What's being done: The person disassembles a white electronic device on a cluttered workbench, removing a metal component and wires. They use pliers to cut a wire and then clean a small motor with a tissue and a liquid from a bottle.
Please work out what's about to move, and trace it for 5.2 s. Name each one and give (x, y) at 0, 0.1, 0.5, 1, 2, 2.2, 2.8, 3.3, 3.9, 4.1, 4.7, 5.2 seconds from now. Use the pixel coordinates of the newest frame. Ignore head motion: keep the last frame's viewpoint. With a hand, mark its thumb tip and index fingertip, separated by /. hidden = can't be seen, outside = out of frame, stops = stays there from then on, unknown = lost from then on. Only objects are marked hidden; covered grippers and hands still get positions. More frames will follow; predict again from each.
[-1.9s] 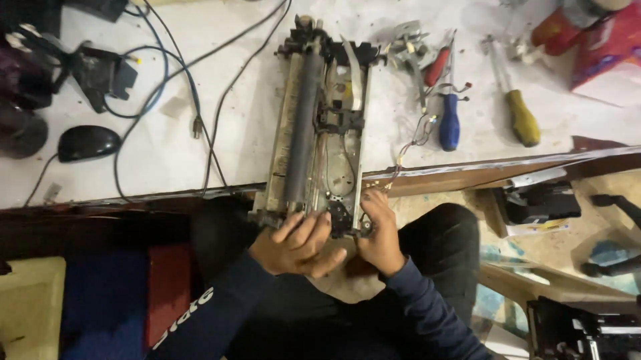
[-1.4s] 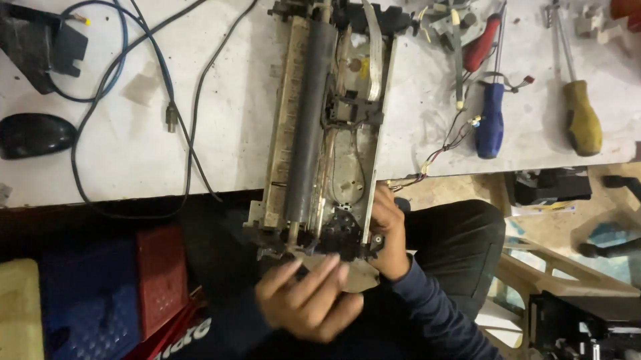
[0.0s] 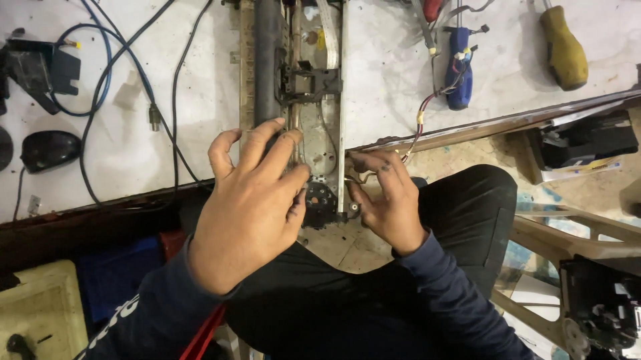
printer roller assembly: (293, 100) (293, 100) (295, 102) (294, 101) (295, 103) (294, 103) (292, 101) (288, 100) (287, 101) (288, 102) (284, 104) (281, 105)
multicolored wire harness: (421, 116) (421, 115) (419, 115) (413, 119) (408, 120) (412, 119) (410, 120) (410, 122) (409, 122) (408, 123) (406, 124) (404, 118)
left hand: (299, 194)/(296, 184) (311, 198)/(296, 193) (289, 186)/(290, 186) (295, 194)/(289, 192) (302, 185)/(284, 192) (300, 177)/(283, 197) (299, 167)/(286, 183) (286, 173)/(284, 190) (270, 173)/(282, 180) (290, 173)/(288, 181) (290, 166)/(291, 177) (276, 153)/(278, 157)
right hand: (351, 179)/(356, 157) (352, 179)/(359, 160) (350, 186)/(361, 167) (340, 185)/(343, 178) (357, 198)/(344, 176) (357, 184)/(364, 172) (353, 182)/(354, 160) (361, 189)/(350, 176) (360, 202)/(353, 171) (348, 197)/(354, 170) (349, 201)/(350, 171) (374, 174)/(374, 162)

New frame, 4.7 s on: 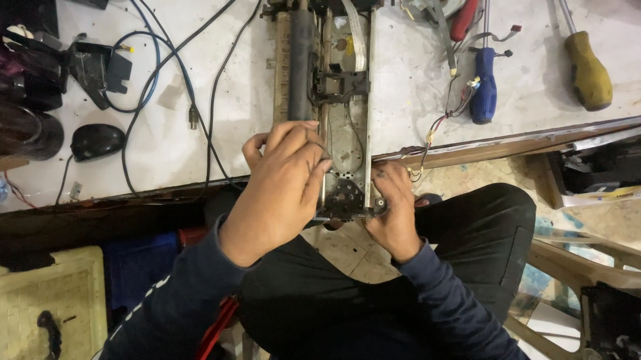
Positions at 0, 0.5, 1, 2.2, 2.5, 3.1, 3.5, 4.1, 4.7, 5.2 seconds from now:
left hand: (324, 164)/(322, 175) (313, 150)/(313, 154) (308, 154)/(313, 159) (321, 175)/(322, 157) (313, 176)/(317, 141) (304, 167)/(315, 164) (315, 160)/(314, 158) (313, 152)/(308, 148) (316, 167)/(322, 163) (325, 173)/(308, 183)
right hand: (369, 207)/(373, 177) (403, 176)/(403, 165) (326, 163)/(331, 155) (327, 166)/(328, 154) (338, 158)/(342, 155) (367, 153)/(363, 142) (356, 161)/(365, 160) (330, 184)/(340, 168) (336, 179)/(341, 174) (440, 187)/(445, 180)

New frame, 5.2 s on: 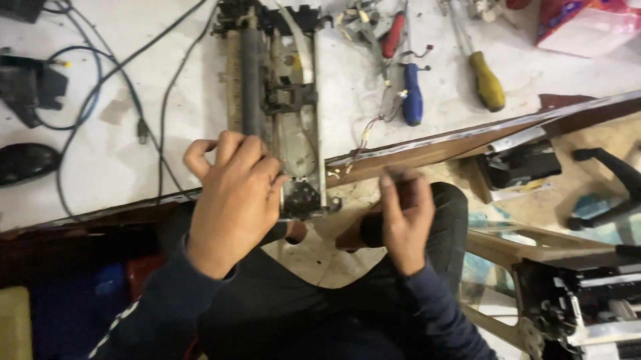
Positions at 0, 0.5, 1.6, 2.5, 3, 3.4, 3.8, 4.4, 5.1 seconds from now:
multicolored wire harness: (368, 130) (366, 132) (390, 131) (400, 128) (391, 125) stops
left hand: (284, 175)/(268, 185) (280, 175)/(267, 180) (270, 175)/(266, 181) (266, 174)/(262, 181) (276, 174)/(265, 179) (264, 171)/(264, 185) (270, 178)/(269, 190) (266, 176)/(265, 187) (255, 181)/(261, 191)
right hand: (386, 181)/(390, 175) (353, 170)/(353, 177) (441, 152)/(436, 158) (447, 151)/(446, 159) (414, 190)/(422, 181) (322, 211)/(314, 210) (310, 202)/(302, 182) (318, 194)/(300, 174) (346, 177)/(343, 177)

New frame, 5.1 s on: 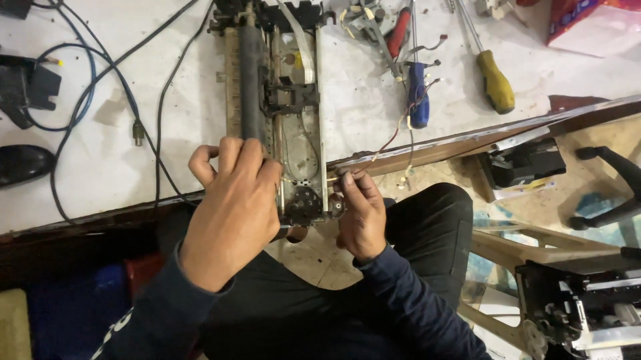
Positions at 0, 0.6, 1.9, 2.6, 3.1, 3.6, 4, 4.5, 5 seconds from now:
multicolored wire harness: (399, 128) (385, 134) (409, 116) (399, 117) (397, 116) (390, 124) (382, 126) (380, 138) (405, 134)
left hand: (254, 185)/(261, 196) (265, 187)/(267, 190) (284, 187)/(276, 188) (279, 195)/(274, 191) (280, 184)/(274, 190) (282, 185)/(276, 183) (272, 170)/(269, 175) (263, 159)/(259, 166) (270, 169)/(261, 170)
right hand: (348, 178)/(345, 178) (329, 184)/(334, 183) (376, 170)/(374, 167) (374, 169)/(372, 165) (370, 172)/(367, 168) (366, 176)/(364, 165) (376, 174)/(379, 162) (362, 181)/(363, 182) (411, 171)/(399, 177)

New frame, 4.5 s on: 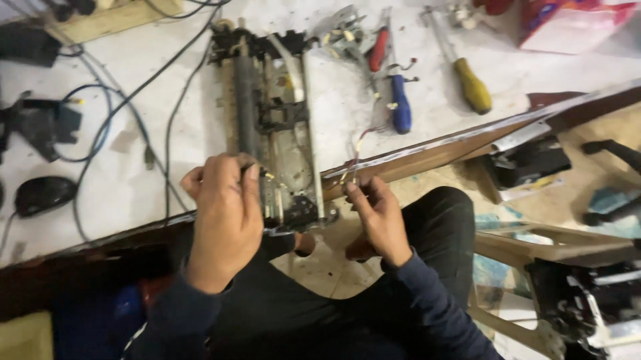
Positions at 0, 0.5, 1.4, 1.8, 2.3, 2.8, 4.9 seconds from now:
printer roller assembly: (270, 128) (270, 127) (272, 128) (273, 128) (274, 126) (269, 129) (244, 140)
multicolored wire harness: (359, 145) (367, 141) (366, 142) (365, 143) (369, 140) (371, 138) hidden
left hand: (256, 172)/(253, 179) (264, 181)/(256, 182) (268, 181)/(261, 184) (268, 179)/(262, 177) (259, 181)/(273, 183) (283, 199)/(274, 194) outside
right hand: (356, 189)/(357, 189) (397, 175)/(387, 181) (381, 185)/(379, 186) (391, 180)/(390, 175) (333, 209)/(332, 205) (392, 203)/(402, 193) (105, 296)/outside

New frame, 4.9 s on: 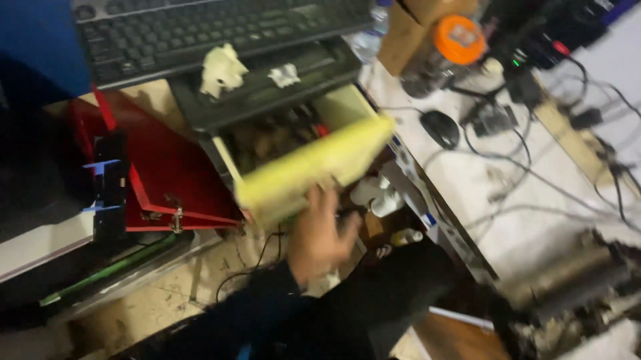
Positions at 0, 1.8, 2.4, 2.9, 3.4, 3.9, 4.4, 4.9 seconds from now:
yellow plastic drawer: (301, 150) (323, 203) (307, 187) hidden hidden hidden hidden hidden
red-handled cutting pliers: hidden hidden (548, 286) outside outside outside outside outside
left hand: (361, 219)/(338, 190) (369, 333)/(366, 300) (358, 273)/(358, 243) (349, 201)/(331, 186) (558, 330)/(567, 342) (555, 327)/(569, 332) (550, 311)/(550, 317) (572, 324)/(564, 315)
right hand: (558, 294)/(597, 234) (274, 175)/(293, 168) (513, 286)/(475, 270) outside outside outside outside outside

